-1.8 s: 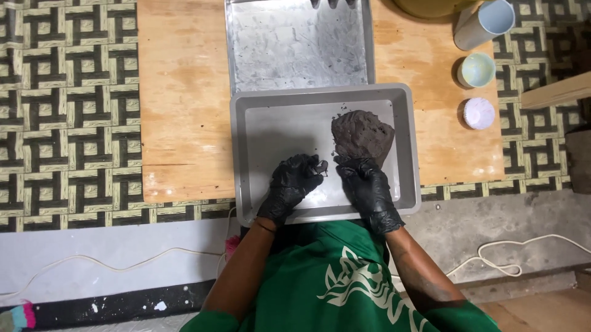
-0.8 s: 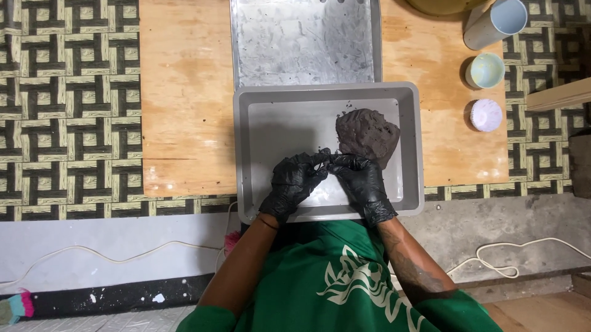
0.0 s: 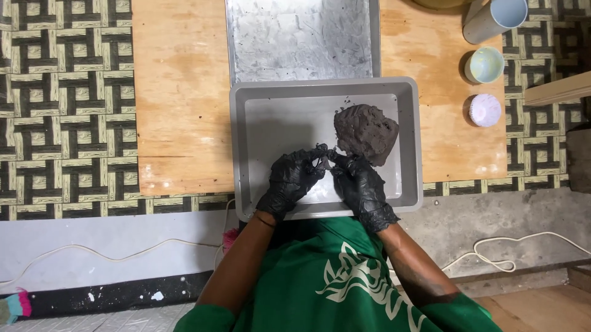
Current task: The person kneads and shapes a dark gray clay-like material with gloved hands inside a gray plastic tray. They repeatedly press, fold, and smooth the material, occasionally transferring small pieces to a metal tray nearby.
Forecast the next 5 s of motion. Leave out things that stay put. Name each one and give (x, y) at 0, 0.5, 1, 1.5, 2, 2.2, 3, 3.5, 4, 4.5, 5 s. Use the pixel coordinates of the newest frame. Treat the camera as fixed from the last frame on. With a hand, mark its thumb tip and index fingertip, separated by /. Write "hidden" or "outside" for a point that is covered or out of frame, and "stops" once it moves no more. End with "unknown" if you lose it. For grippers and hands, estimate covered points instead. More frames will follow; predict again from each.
left hand: (327, 171)/(326, 150) (323, 168)/(324, 148) (327, 173)/(325, 149) (327, 166)/(329, 144) (325, 167)/(323, 134) (324, 165)/(325, 146) (326, 161)/(325, 143) (323, 162)/(324, 141) (327, 167)/(330, 140) (334, 178)/(327, 164) (325, 167)/(326, 147)
right hand: (335, 172)/(332, 157) (334, 183)/(329, 169) (331, 169)/(331, 156) (333, 159)/(338, 158) (336, 149)/(336, 145) (332, 150)/(331, 142) (330, 160)/(324, 147) (325, 166)/(340, 166) (336, 154)/(335, 142) (337, 158)/(341, 148) (333, 156)/(337, 152)

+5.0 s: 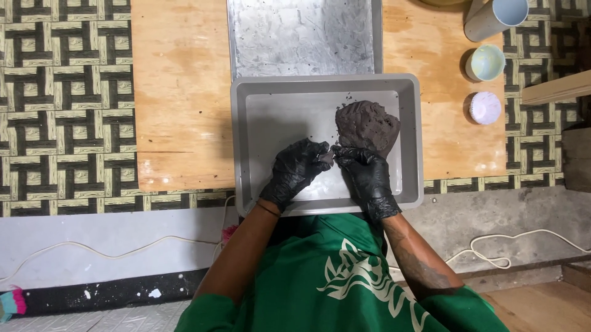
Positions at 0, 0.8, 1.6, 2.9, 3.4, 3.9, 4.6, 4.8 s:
left hand: (326, 164)/(327, 143) (327, 163)/(324, 149) (328, 164)/(324, 154) (311, 161)/(319, 144) stops
right hand: (335, 152)/(338, 148) (331, 158)/(329, 148) (347, 165)/(338, 143) (327, 176)/(330, 165) (338, 176)/(330, 159) (330, 167)/(330, 160) (331, 180)/(333, 162) (334, 174)/(335, 157)

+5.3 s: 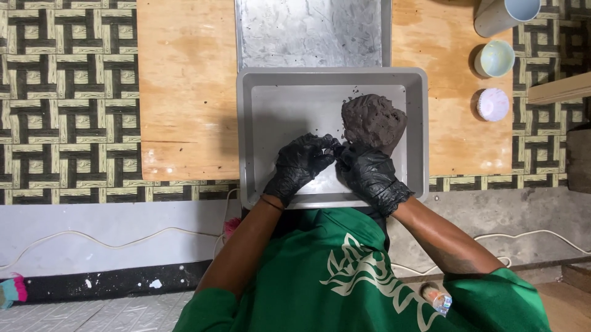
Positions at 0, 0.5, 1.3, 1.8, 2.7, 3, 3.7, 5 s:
right hand: (325, 161)/(338, 148) (329, 170)/(330, 151) (332, 172)/(330, 154) (336, 175)/(336, 157) (346, 170)/(340, 152) (343, 168)/(347, 147) (339, 160)/(336, 148) (341, 156)/(341, 148)

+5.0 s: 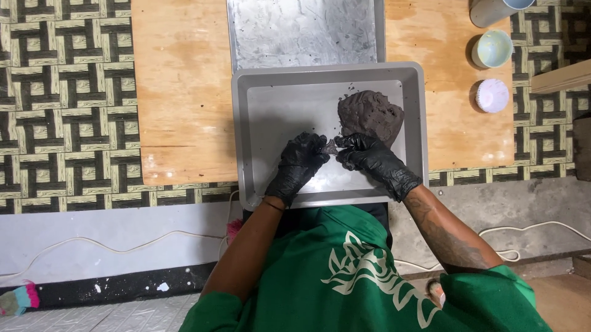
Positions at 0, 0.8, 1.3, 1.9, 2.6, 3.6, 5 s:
left hand: (328, 153)/(325, 145) (325, 157)/(321, 154) (333, 160)/(339, 130) (334, 161)/(327, 140) (334, 158)/(327, 137) (328, 171)/(323, 140) (326, 156)/(326, 148)
right hand: (337, 154)/(337, 146) (336, 149)/(337, 145) (356, 139)/(357, 134) (340, 144)/(341, 141) (328, 145)/(332, 130) (334, 161)/(338, 142) (339, 163)/(337, 157)

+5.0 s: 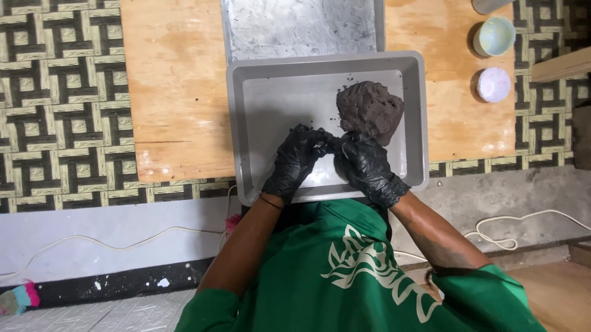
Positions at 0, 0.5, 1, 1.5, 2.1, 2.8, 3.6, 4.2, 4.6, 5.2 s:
left hand: (326, 150)/(327, 142) (320, 145)/(322, 134) (319, 150)/(317, 132) (305, 134)/(302, 115) (302, 136)/(299, 109) (298, 137)/(298, 108) (301, 128)/(297, 106) (303, 135)/(303, 111) stops
right hand: (340, 157)/(338, 151) (335, 150)/(337, 136) (332, 154)/(326, 129) (332, 153)/(324, 126) (340, 150)/(332, 125) (337, 140)/(328, 118) (336, 139)/(326, 121) (338, 144)/(326, 122) (330, 149)/(327, 124) (331, 153)/(327, 126)

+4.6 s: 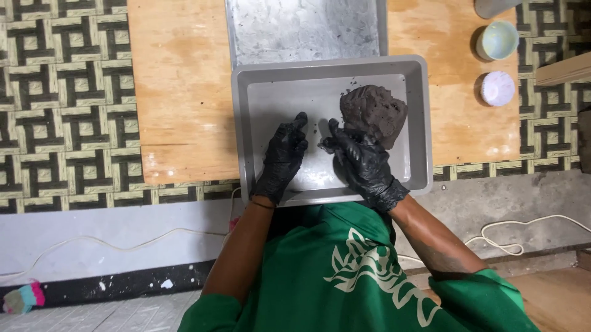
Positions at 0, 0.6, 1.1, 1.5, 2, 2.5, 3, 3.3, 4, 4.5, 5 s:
left hand: (302, 134)/(303, 114) (298, 136)/(301, 115) (297, 135)/(297, 112) (299, 136)/(301, 116) (303, 136)/(303, 119) (303, 136)/(306, 130) (304, 137)/(306, 132) (305, 136)/(307, 130) (301, 139)/(306, 120) (302, 138)/(304, 125) (303, 139)/(306, 127)
right hand: (329, 149)/(326, 125) (330, 154)/(326, 127) (331, 150)/(327, 127) (335, 146)/(321, 124) (322, 156)/(320, 134) (324, 150)/(317, 138) (361, 155)/(358, 144) (346, 155)/(345, 143) (330, 131)/(328, 125) (324, 131)/(324, 127) (333, 140)/(329, 130)

